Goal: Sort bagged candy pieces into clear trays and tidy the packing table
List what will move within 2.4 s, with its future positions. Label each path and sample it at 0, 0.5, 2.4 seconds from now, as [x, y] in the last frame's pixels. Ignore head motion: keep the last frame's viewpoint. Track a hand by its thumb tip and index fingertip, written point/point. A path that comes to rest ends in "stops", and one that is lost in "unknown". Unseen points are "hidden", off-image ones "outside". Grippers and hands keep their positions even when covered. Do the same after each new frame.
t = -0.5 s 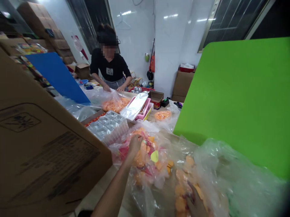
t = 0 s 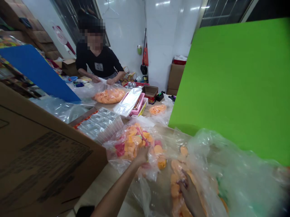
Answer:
clear bag of orange pieces: [188, 184] [191, 192] [190, 192]
left hand: [153, 158]/[152, 149] [149, 166]/[148, 154] unknown
right hand: [180, 179]/[181, 170] [182, 181]/[182, 172] [185, 187]/[184, 175]

